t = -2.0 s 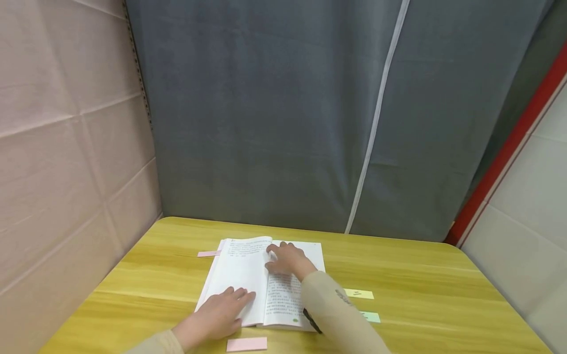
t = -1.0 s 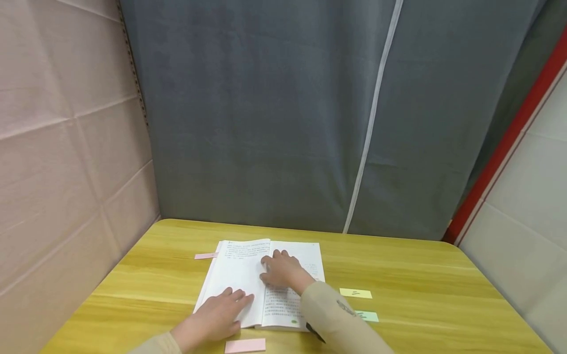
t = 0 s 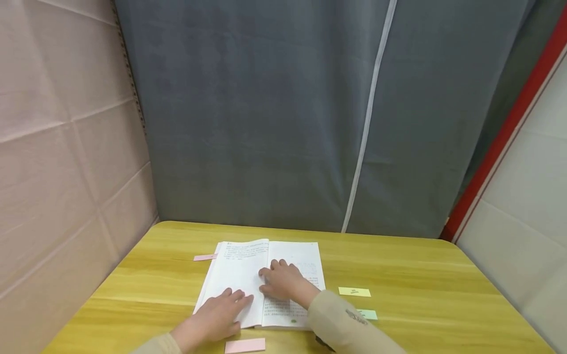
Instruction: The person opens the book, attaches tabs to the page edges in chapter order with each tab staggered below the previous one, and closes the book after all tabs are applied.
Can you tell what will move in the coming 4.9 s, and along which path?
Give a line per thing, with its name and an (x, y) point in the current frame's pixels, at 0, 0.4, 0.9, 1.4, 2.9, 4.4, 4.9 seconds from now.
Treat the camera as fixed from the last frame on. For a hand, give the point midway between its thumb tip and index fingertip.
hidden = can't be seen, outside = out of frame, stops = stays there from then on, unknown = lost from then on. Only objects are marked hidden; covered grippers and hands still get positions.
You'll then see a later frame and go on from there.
left hand: (244, 315) (244, 316) (245, 316) (243, 317) (243, 314) (293, 307) (319, 304)

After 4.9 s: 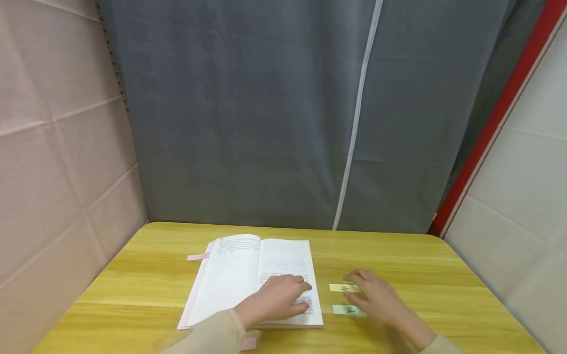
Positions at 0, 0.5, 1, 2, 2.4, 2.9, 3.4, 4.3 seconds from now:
yellow sticky tab with writing: (345, 288) (345, 288) (345, 288) (343, 289) (344, 289) (345, 290) (342, 285) (320, 287)
yellow sticky note pad: (345, 289) (345, 289) (345, 289) (342, 290) (343, 290) (344, 291) (341, 286) (320, 288)
left hand: (309, 301) (323, 297) (330, 290) (327, 292) (331, 295) (333, 294) (329, 291) (308, 292)
right hand: (346, 291) (350, 287) (349, 288) (349, 293) (349, 294) (349, 295) (348, 290) (329, 293)

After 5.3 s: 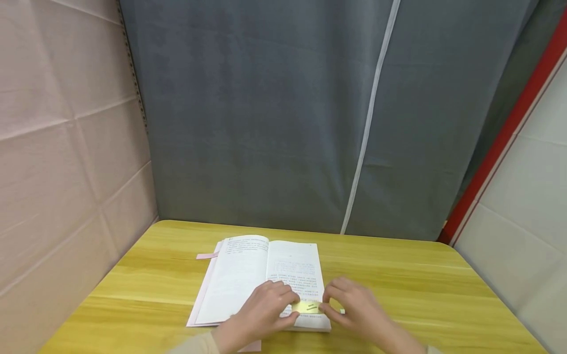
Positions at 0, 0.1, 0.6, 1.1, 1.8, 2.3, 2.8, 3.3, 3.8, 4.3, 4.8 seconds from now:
yellow sticky tab with writing: (308, 307) (307, 308) (307, 312) (309, 312) (308, 312) (309, 308) (314, 299) (318, 294) (319, 293) (321, 286) (326, 276)
yellow sticky note pad: (307, 308) (306, 309) (305, 314) (307, 315) (307, 315) (304, 313) (297, 326) (290, 346) stops
left hand: (298, 312) (297, 313) (298, 317) (302, 317) (299, 316) (294, 316) (281, 332) (272, 352) (272, 349) (279, 343) (288, 306)
right hand: (323, 310) (323, 312) (320, 317) (320, 315) (319, 319) (320, 319) (328, 306) (331, 299) (332, 298) (333, 291) (336, 279)

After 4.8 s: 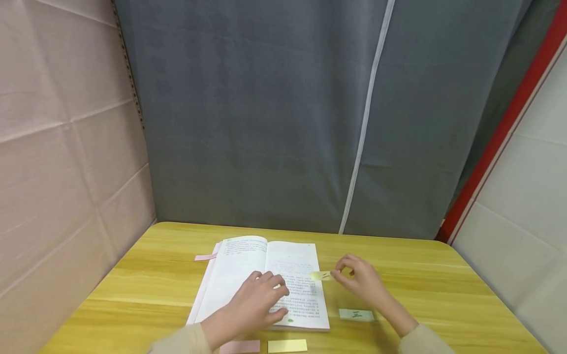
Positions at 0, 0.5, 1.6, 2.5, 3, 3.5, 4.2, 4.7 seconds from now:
left hand: (286, 306) (298, 293) (319, 297) (321, 298) (321, 298) (319, 298) (293, 323) (286, 319)
right hand: (334, 278) (337, 277) (337, 280) (341, 283) (342, 284) (342, 283) (343, 281) (331, 299)

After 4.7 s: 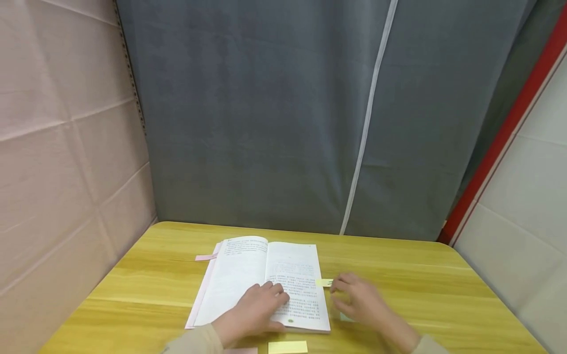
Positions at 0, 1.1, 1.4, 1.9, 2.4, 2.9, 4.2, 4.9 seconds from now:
yellow sticky tab with writing: (329, 282) (319, 287) (289, 238) (204, 256) (198, 279) stops
left hand: (286, 320) (272, 304) (269, 302) (259, 302) (261, 317) (274, 323) (268, 309) (257, 297)
right hand: (332, 301) (321, 329) stops

